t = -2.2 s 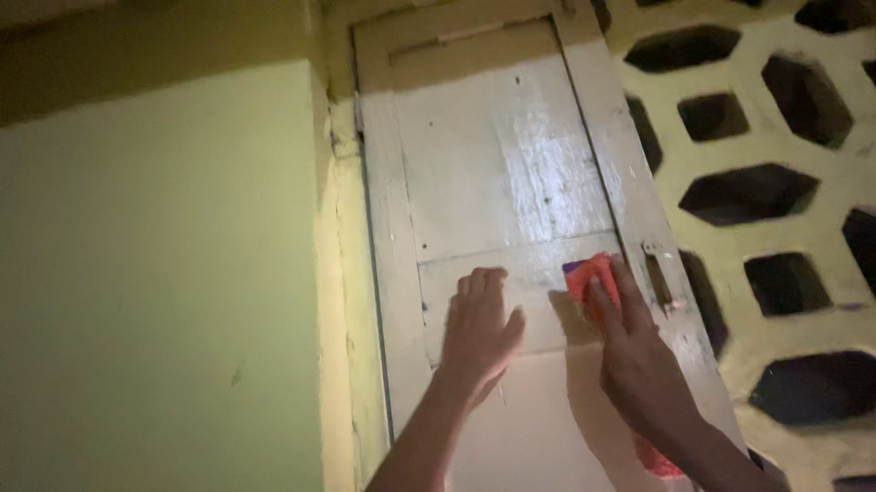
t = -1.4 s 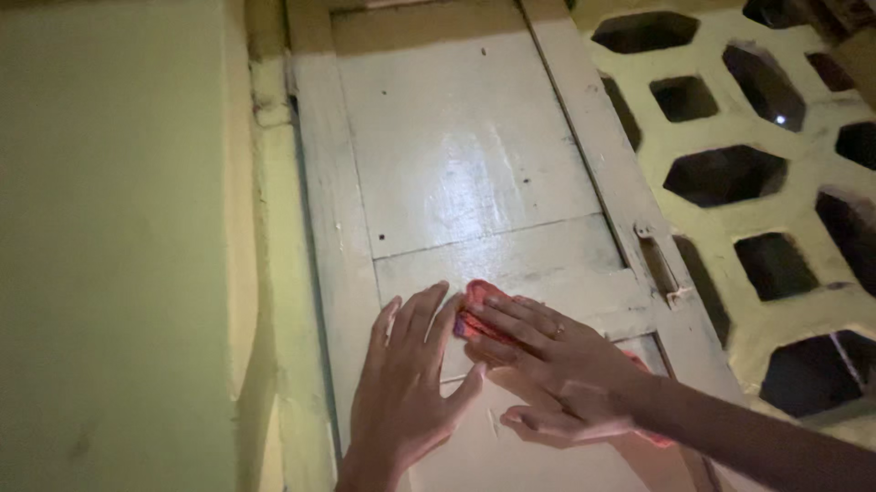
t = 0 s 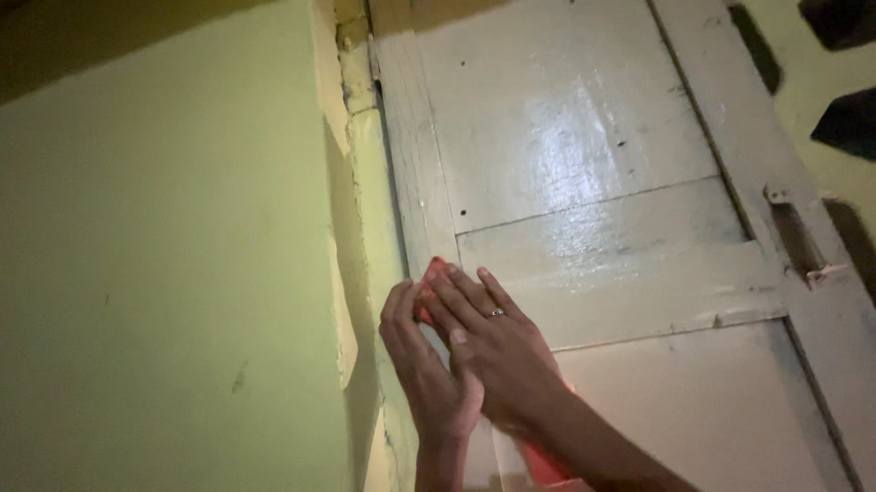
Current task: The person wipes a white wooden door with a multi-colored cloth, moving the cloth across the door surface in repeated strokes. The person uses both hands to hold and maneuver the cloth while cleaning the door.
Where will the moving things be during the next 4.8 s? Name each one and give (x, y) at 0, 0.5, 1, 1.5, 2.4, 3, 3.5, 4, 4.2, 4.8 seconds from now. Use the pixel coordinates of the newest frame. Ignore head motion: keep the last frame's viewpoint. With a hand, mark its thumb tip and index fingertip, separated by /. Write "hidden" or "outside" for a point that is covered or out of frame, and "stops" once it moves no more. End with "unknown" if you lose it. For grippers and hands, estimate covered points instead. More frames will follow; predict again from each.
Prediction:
orange-red and purple cloth: (433, 284) (497, 263) (642, 260) (643, 367) (857, 323) (795, 371) (689, 359) outside (724, 248) (704, 206)
left hand: (458, 322)/(411, 284) (469, 329)/(435, 284) (494, 341)/(483, 297) (464, 331)/(449, 292) (520, 351)/(504, 297) (517, 351)/(501, 297) (511, 353)/(500, 293) (506, 349)/(500, 297) (507, 350)/(500, 298) (513, 357)/(498, 299)
right hand: (464, 377)/(427, 296) (498, 324)/(484, 267) (654, 324)/(654, 259) (521, 325)/(507, 281) (679, 289)/(656, 255) (631, 293)/(627, 253) (532, 315)/(521, 274) (707, 277)/(686, 248) (725, 290)/(713, 251) (702, 261)/(705, 214)

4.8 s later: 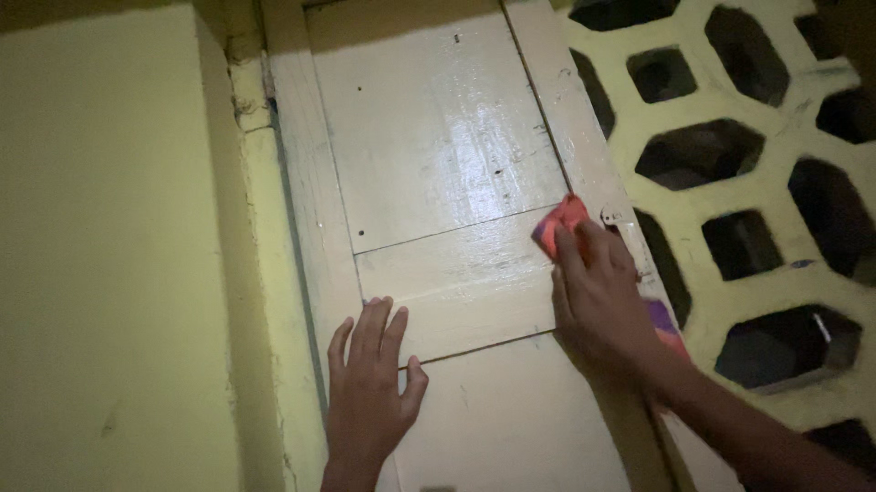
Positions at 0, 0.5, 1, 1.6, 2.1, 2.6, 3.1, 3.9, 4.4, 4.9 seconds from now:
orange-red and purple cloth: (561, 227) (602, 300) (613, 346) (777, 360) (589, 339) (610, 343) (599, 340) (599, 338) (631, 366) (565, 234)
left hand: (412, 362)/(398, 310) (413, 360)/(401, 311) (422, 360)/(400, 310) (430, 369)/(400, 305) stops
right hand: (561, 272)/(562, 233) (620, 369)/(604, 309) (626, 400)/(600, 361) (638, 379)/(596, 346) (622, 368)/(601, 344) (649, 390)/(612, 361) (648, 385)/(607, 358) (636, 391)/(607, 366) (695, 442)/(630, 395) (554, 311)/(571, 242)

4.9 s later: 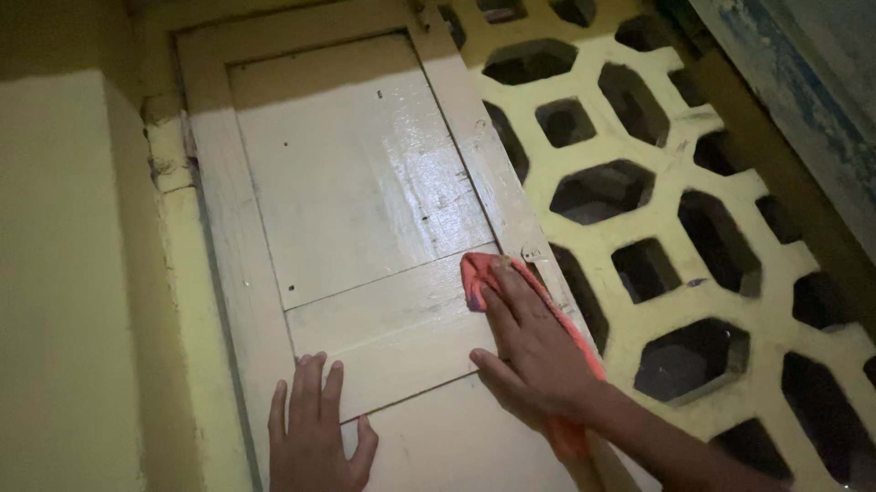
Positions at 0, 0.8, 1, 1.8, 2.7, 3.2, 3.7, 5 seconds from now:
orange-red and purple cloth: (482, 279) (473, 315) (433, 334) (534, 426) (488, 336) (470, 249) (514, 360) (626, 393)
left hand: (363, 421)/(333, 365) (358, 423)/(328, 367) (356, 421)/(327, 367) (359, 417)/(323, 365) (381, 417)/(334, 365) (371, 422)/(332, 362) (461, 379)/(445, 317) (553, 358)/(503, 282)
right hand: (477, 354)/(488, 286) (468, 371)/(464, 330) (444, 381)/(439, 341) outside/(551, 443) (496, 400)/(507, 326) (453, 300)/(487, 232) (542, 403)/(523, 364) (588, 308)/(571, 281)

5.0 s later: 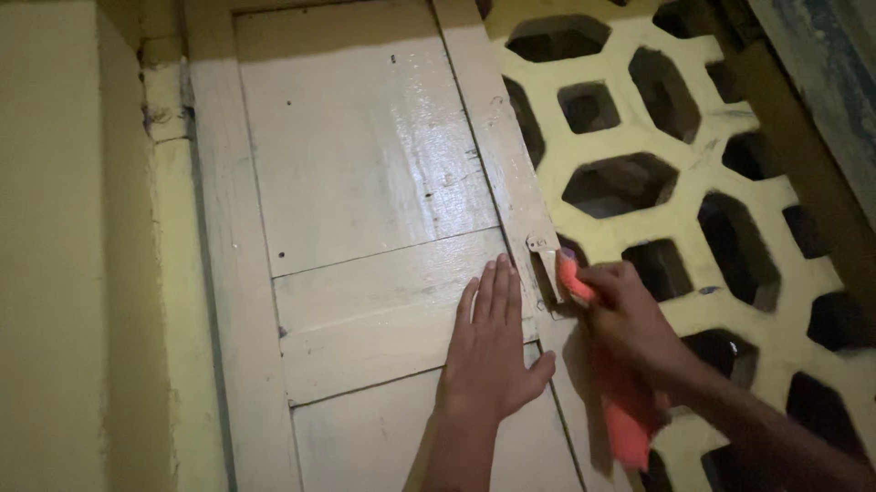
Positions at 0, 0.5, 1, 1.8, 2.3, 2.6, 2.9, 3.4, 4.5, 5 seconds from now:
orange-red and purple cloth: (623, 396) (644, 382) (576, 284) (587, 354) (533, 226) (576, 345) (574, 354) (555, 238) (557, 339) (542, 388)
left hand: (551, 354)/(506, 269) (555, 360)/(507, 271) (550, 381)/(511, 285) (555, 377)/(518, 277) (554, 373)/(511, 279) (559, 375)/(515, 287) (556, 379)/(515, 281) (546, 386)/(512, 280) (557, 359)/(514, 281) (571, 370)/(529, 286)
right hand: (593, 305)/(578, 275) (574, 304)/(573, 299) (574, 357)/(544, 295) (559, 298)/(537, 249) (522, 271)/(525, 260) (511, 260)/(522, 254) (519, 270)/(523, 252) (536, 278)/(555, 245) (541, 382)/(551, 338) (539, 434)/(528, 380)

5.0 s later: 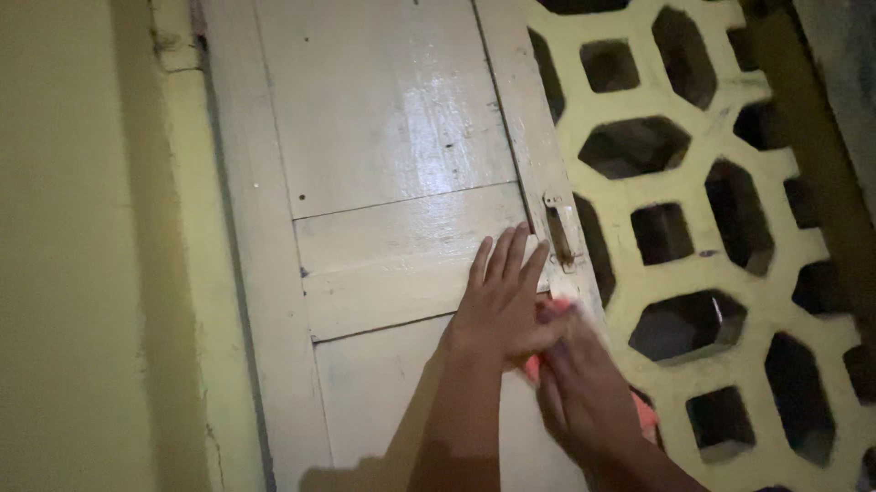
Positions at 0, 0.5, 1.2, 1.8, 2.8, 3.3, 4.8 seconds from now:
orange-red and purple cloth: (550, 328) (548, 357) (515, 325) (523, 346) (581, 466) (555, 432) (449, 410)
left hand: (578, 313)/(542, 234) (481, 438)/(493, 328) (494, 473)/(491, 331) (495, 474)/(495, 327) (565, 381)/(537, 347) (530, 316)/(512, 346) (458, 391)/(432, 326)
right hand: (545, 369)/(537, 321) (558, 400)/(558, 346) (524, 371)/(527, 308) (533, 390)/(532, 329) (555, 357)/(536, 361) (598, 345)/(592, 288) (564, 365)/(569, 305)

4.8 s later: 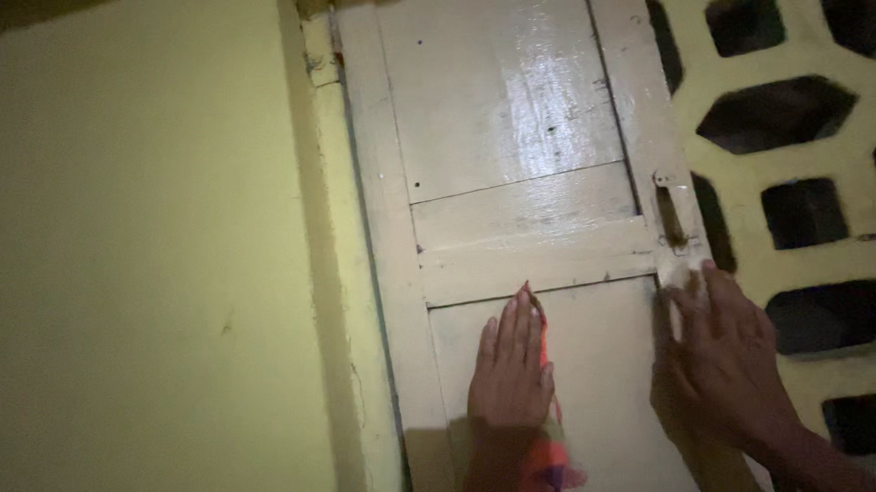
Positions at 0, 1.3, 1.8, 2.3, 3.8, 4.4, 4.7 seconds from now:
orange-red and purple cloth: (546, 376) (463, 350) (450, 356) (442, 420) (440, 329) (448, 336) (453, 358)
left hand: (555, 361)/(532, 300) (470, 379)/(443, 320) (442, 381)/(431, 315) (419, 359)/(407, 327) (463, 375)/(430, 325) (464, 382)/(435, 331) (461, 397)/(438, 346)
right hand: (667, 347)/(676, 288) (646, 360)/(649, 295) (650, 368)/(650, 301) (610, 339)/(610, 274) (557, 331)/(568, 259) (564, 349)/(569, 275) (565, 350)/(569, 277)

